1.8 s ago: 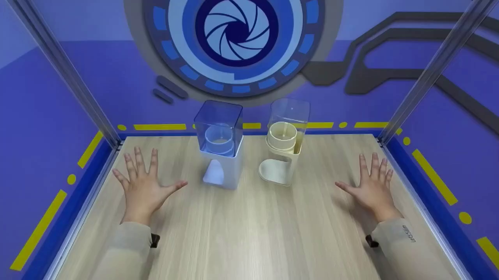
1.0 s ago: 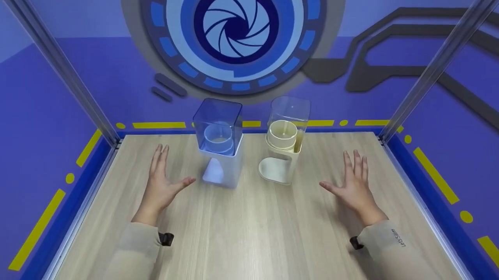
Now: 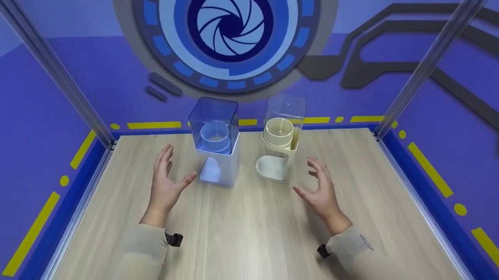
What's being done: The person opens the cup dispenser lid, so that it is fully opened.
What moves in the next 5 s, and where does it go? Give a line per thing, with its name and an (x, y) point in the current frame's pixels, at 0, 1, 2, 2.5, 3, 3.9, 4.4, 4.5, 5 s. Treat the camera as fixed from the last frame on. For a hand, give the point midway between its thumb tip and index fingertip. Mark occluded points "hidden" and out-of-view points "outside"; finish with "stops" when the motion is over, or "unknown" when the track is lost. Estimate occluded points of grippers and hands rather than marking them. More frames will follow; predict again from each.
light blue cup dispenser body: (218, 159) (218, 159) (218, 157) (219, 158) (219, 162) (222, 175) stops
blue transparent dispenser lid: (214, 124) (214, 124) (215, 125) (215, 125) (217, 130) (218, 141) (218, 142) stops
left hand: (187, 162) (196, 149) (203, 149) (204, 150) (206, 159) (211, 164) (209, 165) (209, 165) (208, 170)
right hand: (302, 174) (250, 167) (232, 154) (232, 156) (231, 160) (235, 171) (240, 165) stops

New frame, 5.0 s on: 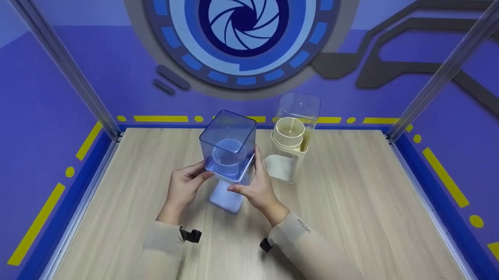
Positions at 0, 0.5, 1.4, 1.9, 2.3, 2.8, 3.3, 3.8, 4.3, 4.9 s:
light blue cup dispenser body: (229, 178) (231, 178) (242, 184) (241, 186) (237, 186) (233, 188) (229, 187) (228, 183) stops
blue transparent dispenser lid: (228, 144) (229, 145) (242, 150) (242, 152) (237, 152) (232, 155) (228, 155) (226, 149) stops
left hand: (214, 168) (216, 169) (224, 168) (225, 174) (220, 176) (216, 184) (215, 187) (216, 181) (223, 168) (226, 170)
right hand: (247, 167) (246, 162) (254, 171) (257, 172) (266, 166) (252, 164) (241, 160) (241, 150) stops

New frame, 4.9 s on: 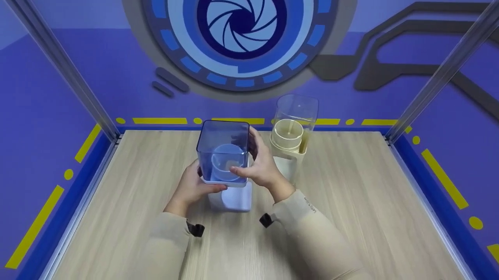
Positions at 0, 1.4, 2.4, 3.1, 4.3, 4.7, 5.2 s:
blue transparent dispenser lid: (224, 150) (228, 145) (263, 150) (287, 163) (313, 182) (332, 180) (353, 167)
right hand: (238, 149) (242, 144) (274, 154) (299, 167) (324, 187) (342, 186) (362, 175)

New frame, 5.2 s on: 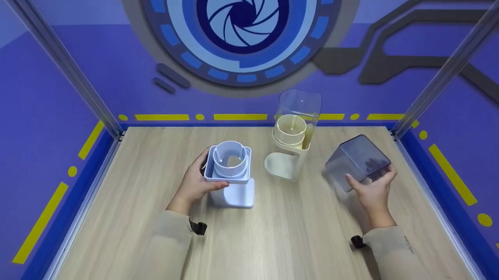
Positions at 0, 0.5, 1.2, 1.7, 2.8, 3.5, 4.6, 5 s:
light blue cup dispenser body: (228, 180) (229, 181) (228, 180) (221, 175) (181, 159) stops
blue transparent dispenser lid: (357, 163) (368, 155) stops
left hand: (225, 168) (225, 168) (225, 168) (216, 161) (177, 148) (169, 142) (242, 152) (265, 141)
right hand: (367, 171) (377, 161) (377, 159) (377, 159) (377, 161) (377, 161) (351, 135) (321, 131)

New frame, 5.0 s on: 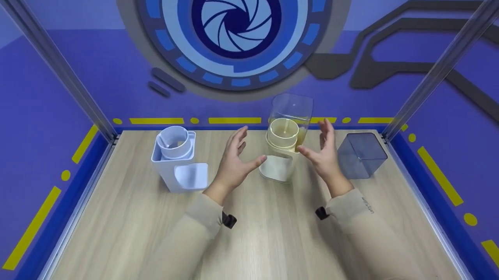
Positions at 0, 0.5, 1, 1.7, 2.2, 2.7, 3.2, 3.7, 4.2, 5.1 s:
cream cup dispenser body: (283, 153) (283, 153) (282, 152) (282, 159) (281, 167) (281, 173) (282, 175) (283, 175) (284, 176) (283, 179)
clear dispenser lid: (290, 121) (290, 121) (290, 120) (289, 127) (289, 135) (290, 141) (291, 144) (292, 142) (293, 144) (291, 148)
left hand: (259, 144) (275, 135) (275, 135) (272, 143) (271, 149) (272, 149) (275, 153) (277, 155) (278, 161) (276, 164)
right hand: (313, 134) (304, 131) (298, 132) (294, 145) (295, 146) (296, 150) (299, 152) (313, 146) (298, 147) (295, 147)

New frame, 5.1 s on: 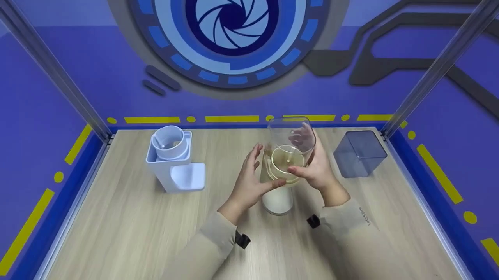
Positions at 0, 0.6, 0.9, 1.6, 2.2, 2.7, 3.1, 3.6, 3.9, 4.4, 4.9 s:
clear dispenser lid: (289, 148) (290, 148) (291, 149) (293, 151) (293, 150) (292, 152) (292, 151) (292, 152) (291, 150) (292, 150) (299, 144)
left hand: (274, 164) (281, 170) (281, 172) (278, 174) (275, 173) (275, 172) (279, 177) (276, 173) (279, 176) (280, 178) (275, 173)
right hand: (294, 147) (298, 148) (300, 150) (304, 152) (296, 153) (294, 153) (294, 153) (293, 152) (293, 151) (294, 150) (305, 143)

